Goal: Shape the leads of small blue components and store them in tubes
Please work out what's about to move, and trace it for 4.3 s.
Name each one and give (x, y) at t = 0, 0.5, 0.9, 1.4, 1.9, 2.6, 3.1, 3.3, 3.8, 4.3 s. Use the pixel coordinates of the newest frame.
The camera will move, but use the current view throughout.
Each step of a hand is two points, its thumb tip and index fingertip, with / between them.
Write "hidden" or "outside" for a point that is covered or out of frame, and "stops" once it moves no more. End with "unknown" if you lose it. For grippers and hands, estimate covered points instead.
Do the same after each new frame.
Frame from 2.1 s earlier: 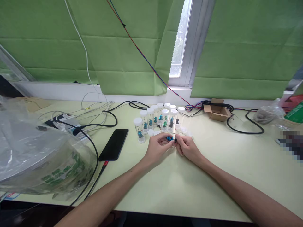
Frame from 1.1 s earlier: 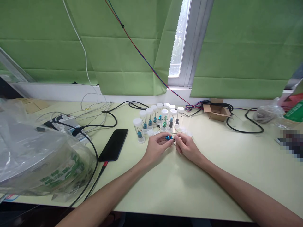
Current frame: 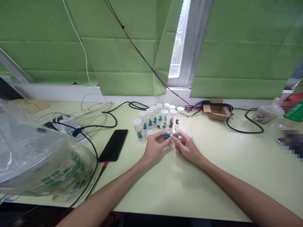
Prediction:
right hand: (173, 138)/(173, 141) (174, 136)/(174, 145) (175, 135)/(177, 149) (174, 136)/(174, 145) (174, 137)/(174, 146) (175, 135)/(179, 151) (173, 138)/(174, 146) (174, 136)/(175, 147) (175, 135)/(180, 152) (173, 137)/(174, 146)

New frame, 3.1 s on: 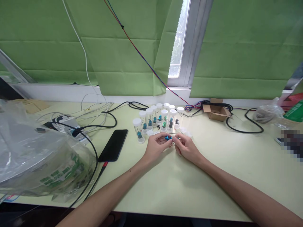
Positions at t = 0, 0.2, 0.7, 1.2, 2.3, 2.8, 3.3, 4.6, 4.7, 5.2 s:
right hand: (173, 137)/(174, 146) (174, 136)/(175, 147) (175, 135)/(180, 152) (173, 137)/(173, 146) (174, 136)/(175, 147) (173, 138)/(174, 141) (174, 136)/(177, 146) (172, 138)/(173, 138) (172, 139)/(173, 138) (174, 137)/(174, 144)

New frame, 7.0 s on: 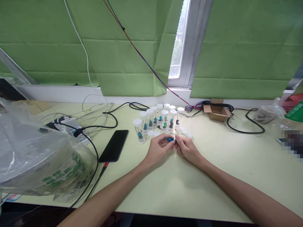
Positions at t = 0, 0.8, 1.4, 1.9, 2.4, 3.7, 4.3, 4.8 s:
left hand: (176, 142)/(176, 140) (173, 136)/(175, 137) (170, 134)/(173, 135) (168, 133)/(171, 134) (170, 134)/(173, 140) stops
right hand: (176, 135)/(178, 149) (174, 136)/(176, 144) (174, 136)/(175, 144) (173, 138)/(175, 142) (175, 135)/(177, 146) (173, 137)/(176, 146) (174, 136)/(175, 143) (173, 139)/(174, 142)

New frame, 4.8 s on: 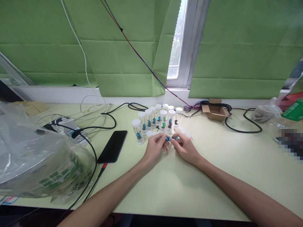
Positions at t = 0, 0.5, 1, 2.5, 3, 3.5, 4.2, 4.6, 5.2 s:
right hand: (171, 140)/(173, 143) (172, 137)/(176, 147) (173, 137)/(173, 142) (174, 135)/(176, 146) (171, 139)/(172, 143) (172, 137)/(176, 147) (171, 140)/(171, 140) (171, 139)/(174, 146) (173, 136)/(176, 149)

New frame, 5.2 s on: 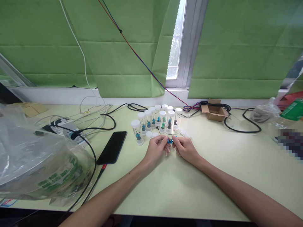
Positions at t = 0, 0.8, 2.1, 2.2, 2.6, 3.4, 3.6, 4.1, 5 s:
right hand: (172, 136)/(175, 149) (170, 140)/(172, 144) (170, 140)/(171, 143) (170, 140)/(172, 145) (172, 138)/(174, 149) (170, 141)/(171, 142) (171, 139)/(172, 144) (172, 137)/(174, 149) (169, 141)/(171, 145)

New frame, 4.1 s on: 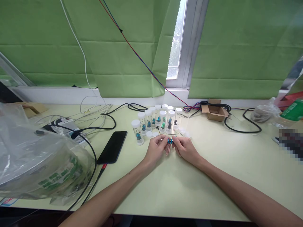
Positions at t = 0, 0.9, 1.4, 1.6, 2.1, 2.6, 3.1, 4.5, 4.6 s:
left hand: (171, 137)/(172, 142) (169, 136)/(171, 141) (170, 136)/(171, 142) (171, 137)/(171, 141) (170, 137)/(171, 142) (167, 137)/(169, 140) (167, 142)/(171, 144) (167, 138)/(169, 138) (168, 137)/(170, 136)
right hand: (172, 136)/(174, 149) (169, 141)/(171, 145) (170, 140)/(173, 146) (170, 140)/(173, 146) (169, 141)/(172, 148) (173, 136)/(174, 144) (175, 134)/(174, 136) (172, 138)/(171, 141) (173, 139)/(173, 143)

